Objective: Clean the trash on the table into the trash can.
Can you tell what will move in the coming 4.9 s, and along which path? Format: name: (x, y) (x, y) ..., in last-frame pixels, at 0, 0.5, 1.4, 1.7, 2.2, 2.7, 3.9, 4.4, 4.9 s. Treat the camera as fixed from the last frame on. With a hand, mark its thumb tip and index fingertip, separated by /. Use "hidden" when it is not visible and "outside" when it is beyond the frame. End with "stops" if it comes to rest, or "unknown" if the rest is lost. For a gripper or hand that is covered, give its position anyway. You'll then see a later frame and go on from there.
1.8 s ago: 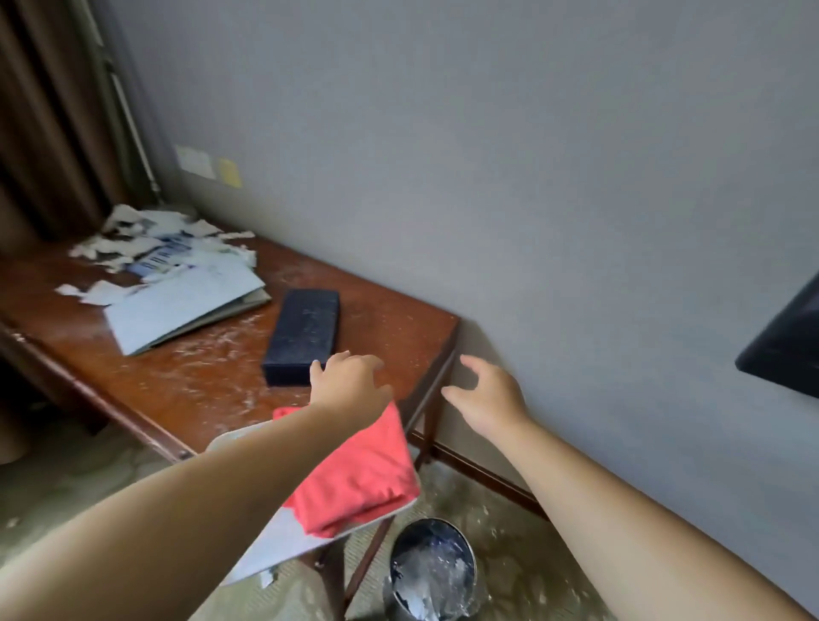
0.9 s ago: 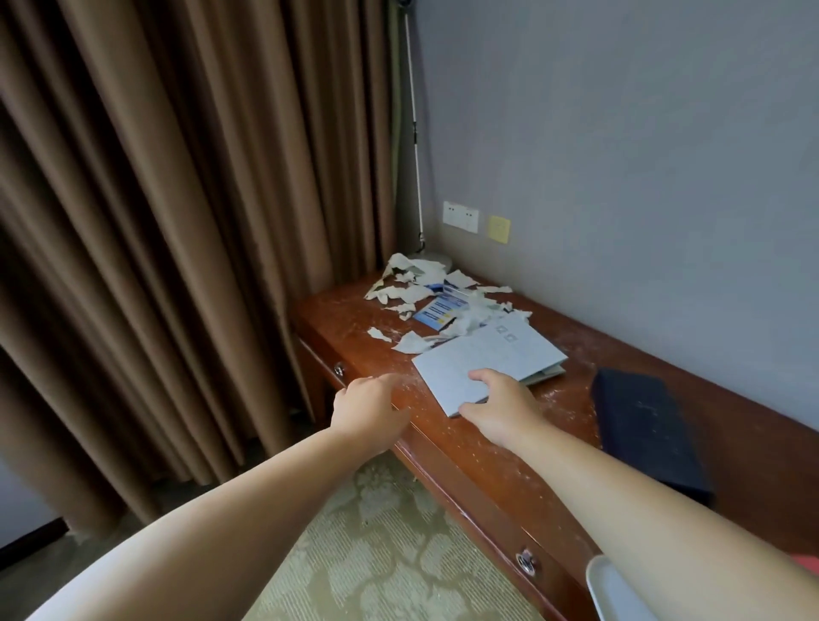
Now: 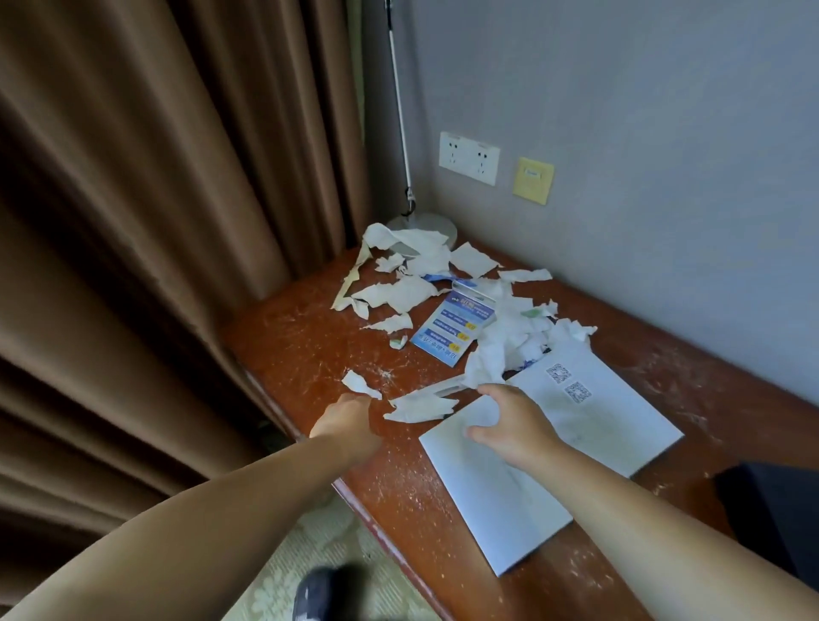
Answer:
bunch of torn white tissues: (407, 266) (407, 266) (411, 250) (420, 262) (438, 251) (433, 208) hidden hidden hidden
bunch of white tissues and printed wrapper: (518, 339) (518, 339) (524, 343) (516, 345) (518, 325) (496, 295) hidden hidden hidden
left hand: (376, 431)/(371, 390) (374, 354)/(377, 355) (409, 282)/(423, 235) (423, 284)/(430, 261) (414, 252)/(417, 251) (423, 199)/(423, 199) unknown
right hand: (466, 421)/(476, 378) (410, 400)/(418, 383) (486, 335)/(534, 299) (503, 329)/(514, 321) (521, 287)/(529, 285) (497, 248)/(513, 244) unknown

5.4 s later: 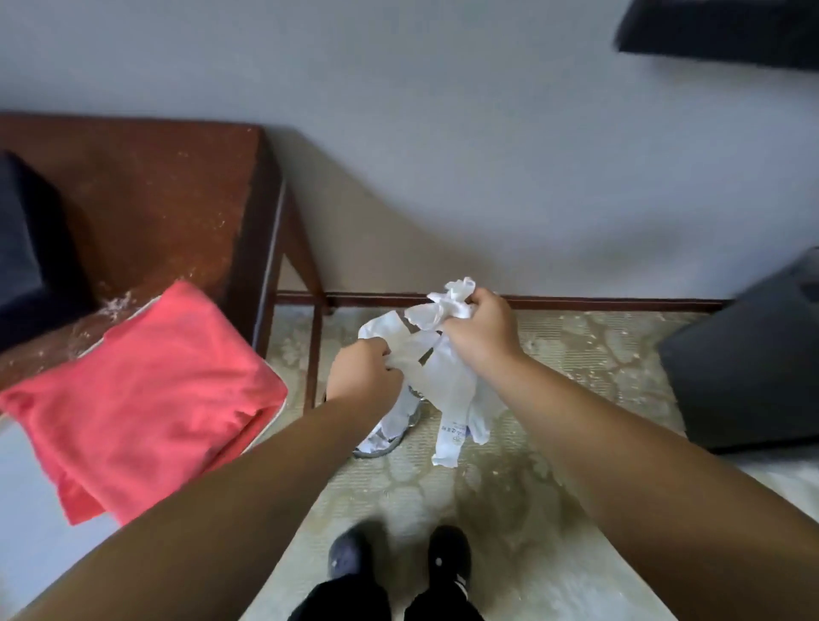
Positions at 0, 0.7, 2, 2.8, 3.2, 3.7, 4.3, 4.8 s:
bunch of torn white tissues: (394, 365) (358, 400) hidden hidden hidden hidden hidden hidden
bunch of white tissues and printed wrapper: (450, 365) (379, 423) hidden hidden hidden hidden hidden hidden
left hand: (376, 368)/(375, 371) (367, 420)/(362, 409) outside unknown
right hand: (440, 313)/(442, 296) (370, 413)/(370, 390) (133, 258)/(126, 165) unknown

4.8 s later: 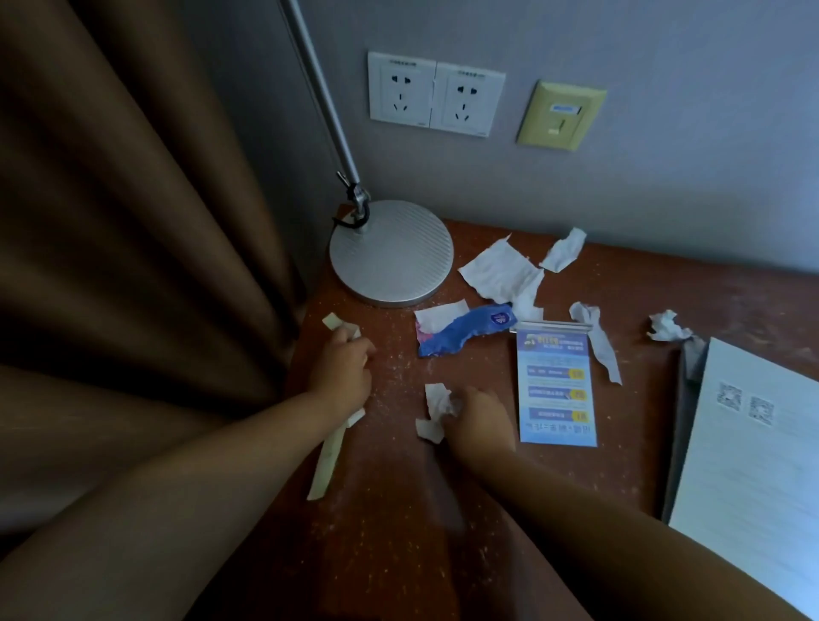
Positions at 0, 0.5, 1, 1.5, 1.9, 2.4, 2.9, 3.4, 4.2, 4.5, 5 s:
long pale yellow paper strip: (338, 423) (390, 315) (369, 383) (468, 304) (477, 309) (513, 236) (531, 288) (447, 343) (545, 417) (631, 493) outside
torn blue wrapper: (466, 329) (466, 329) (466, 329) (493, 320) (496, 319) (533, 241) (544, 297) (469, 275) (626, 358) (750, 435) outside
bunch of small white paper scraps: (438, 410) (491, 372) (477, 411) (621, 323) (597, 322) (579, 251) (682, 305) (573, 244) outside outside outside
left hand: (364, 359)/(371, 340) (393, 331)/(389, 287) (364, 407)/(356, 387) (477, 331)/(460, 301) (478, 327)/(466, 312) (505, 255)/(502, 247) (530, 308)/(514, 269) (479, 277)/(477, 268) (634, 358)/(642, 354) (793, 466)/(805, 464) outside
right hand: (449, 403)/(450, 391) (498, 364)/(500, 361) (482, 412)/(484, 397) (636, 328)/(643, 330) (607, 335)/(618, 327) (595, 261)/(606, 273) (682, 329)/(689, 303) (580, 255)/(579, 239) outside outside outside

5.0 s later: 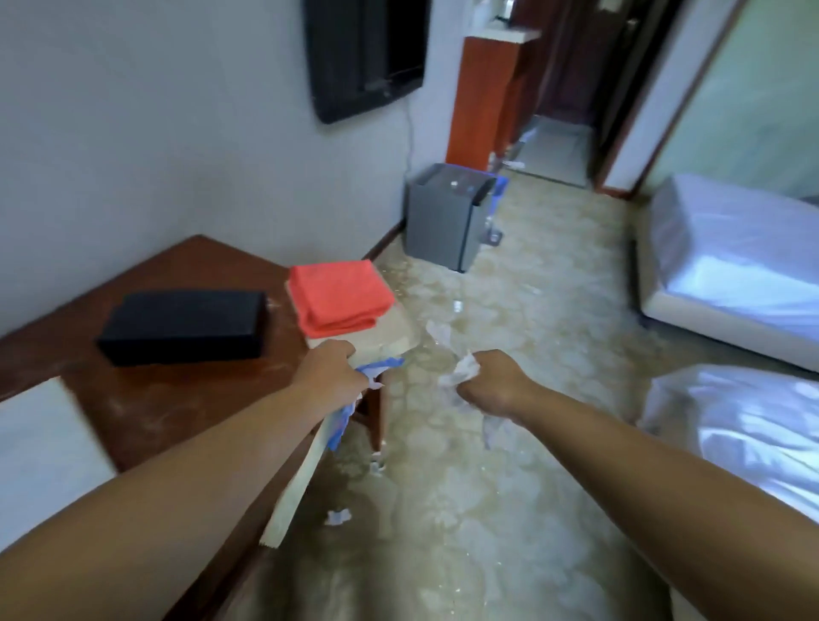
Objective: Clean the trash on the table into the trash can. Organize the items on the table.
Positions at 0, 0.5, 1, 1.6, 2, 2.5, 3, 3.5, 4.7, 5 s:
long pale yellow paper strip: (307, 461) (438, 327) (412, 260) (416, 256) (353, 271) (355, 360) hidden hidden hidden hidden
torn blue wrapper: (361, 384) (472, 290) (425, 233) (388, 238) (362, 285) (365, 369) (357, 372) (357, 372) hidden hidden
bunch of small white paper scraps: (461, 374) (529, 298) (471, 222) (405, 220) (367, 265) (358, 354) (365, 355) (365, 355) hidden hidden
left hand: (351, 376)/(348, 376) (476, 273)/(475, 272) (428, 221)/(427, 217) (390, 228)/(385, 226) (369, 280)/(365, 270) (372, 358)/(364, 367) (349, 300)/(329, 307) (328, 203)/(311, 206) (424, 468)/(399, 509) (331, 603)/outside
right hand: (460, 389)/(451, 391) (519, 296)/(522, 295) (477, 235)/(480, 227) (409, 223)/(405, 223) (374, 270)/(368, 272) (359, 359)/(354, 357) (360, 288)/(349, 288) (324, 198)/(301, 194) (360, 394)/(315, 399) (262, 461)/(231, 468)

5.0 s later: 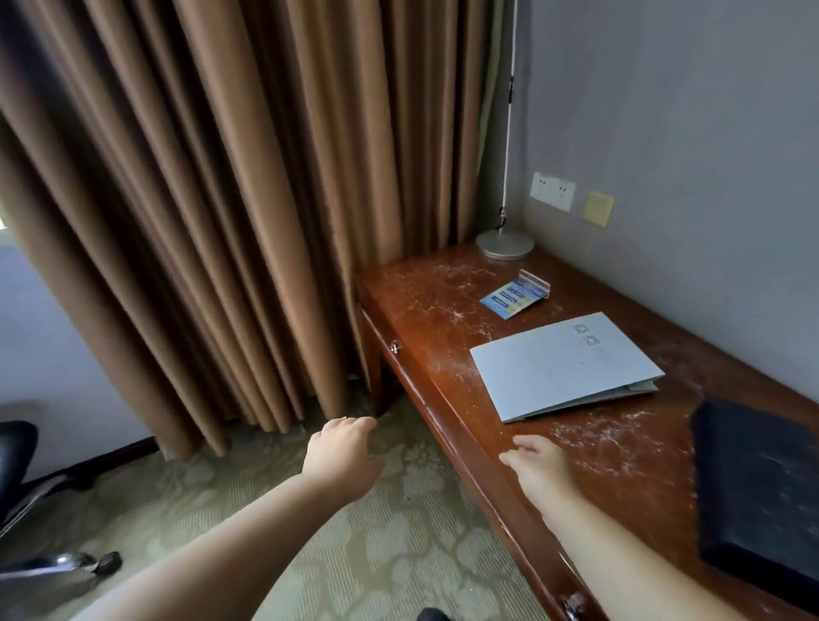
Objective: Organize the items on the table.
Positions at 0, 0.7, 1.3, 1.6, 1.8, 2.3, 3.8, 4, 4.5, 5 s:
white and purple desk calendar: (563, 365) (563, 365) (541, 352) (545, 344) (567, 304) (529, 239) (533, 239) (538, 247) (528, 223) (551, 231)
left hand: (380, 444)/(376, 407) (470, 347)/(468, 343) (498, 310)/(501, 322) (506, 298)/(506, 313) (525, 230)/(534, 249) (577, 154)/(562, 164) (561, 159)/(545, 162) (573, 156)/(560, 168) (554, 117)/(529, 142) (557, 143)/(551, 150)
right hand: (505, 454)/(513, 437) (586, 388)/(575, 399) (578, 348)/(556, 351) (587, 341)/(563, 344) (618, 315)/(606, 315) (574, 163)/(565, 171) (621, 324)/(613, 337) (564, 175)/(580, 170) (625, 333)/(619, 349) (575, 205)/(598, 218)

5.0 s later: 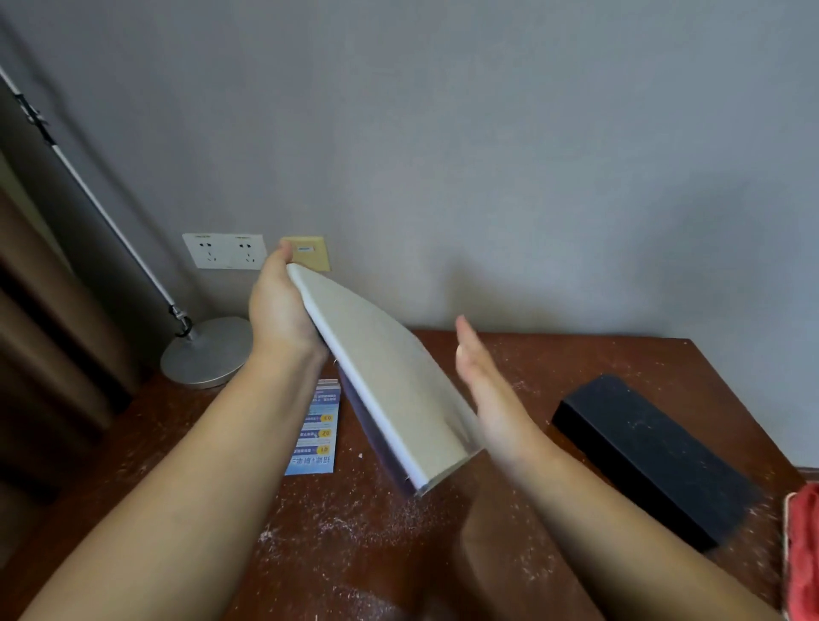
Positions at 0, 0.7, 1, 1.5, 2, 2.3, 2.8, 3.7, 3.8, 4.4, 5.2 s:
white and purple desk calendar: (390, 384) (354, 375) (262, 366) (146, 278) (149, 286) (157, 293) stops
blue card in acrylic stand: (315, 431) (315, 431) (315, 431) (315, 431) (315, 431) (315, 431) (240, 392) (341, 401) (343, 407) (272, 369) (209, 436)
left hand: (294, 240)/(305, 263) (184, 263)/(251, 276) (120, 301)/(177, 312) (21, 245)/(75, 254) (56, 256)/(91, 260) (123, 316)/(118, 324) (266, 416)/(277, 425) (289, 448)/(299, 460) (296, 449)/(305, 459) (313, 404)/(310, 422) (278, 428)/(252, 450)
right hand: (435, 349)/(431, 325) (399, 351)/(396, 365) (302, 316)/(326, 349) (199, 257)/(200, 281) (201, 277)/(195, 287) (219, 311)/(243, 320) (326, 451)/(317, 455) (402, 432)/(405, 433) (405, 426)/(405, 435) (409, 440)/(396, 477) (334, 435)/(326, 439)

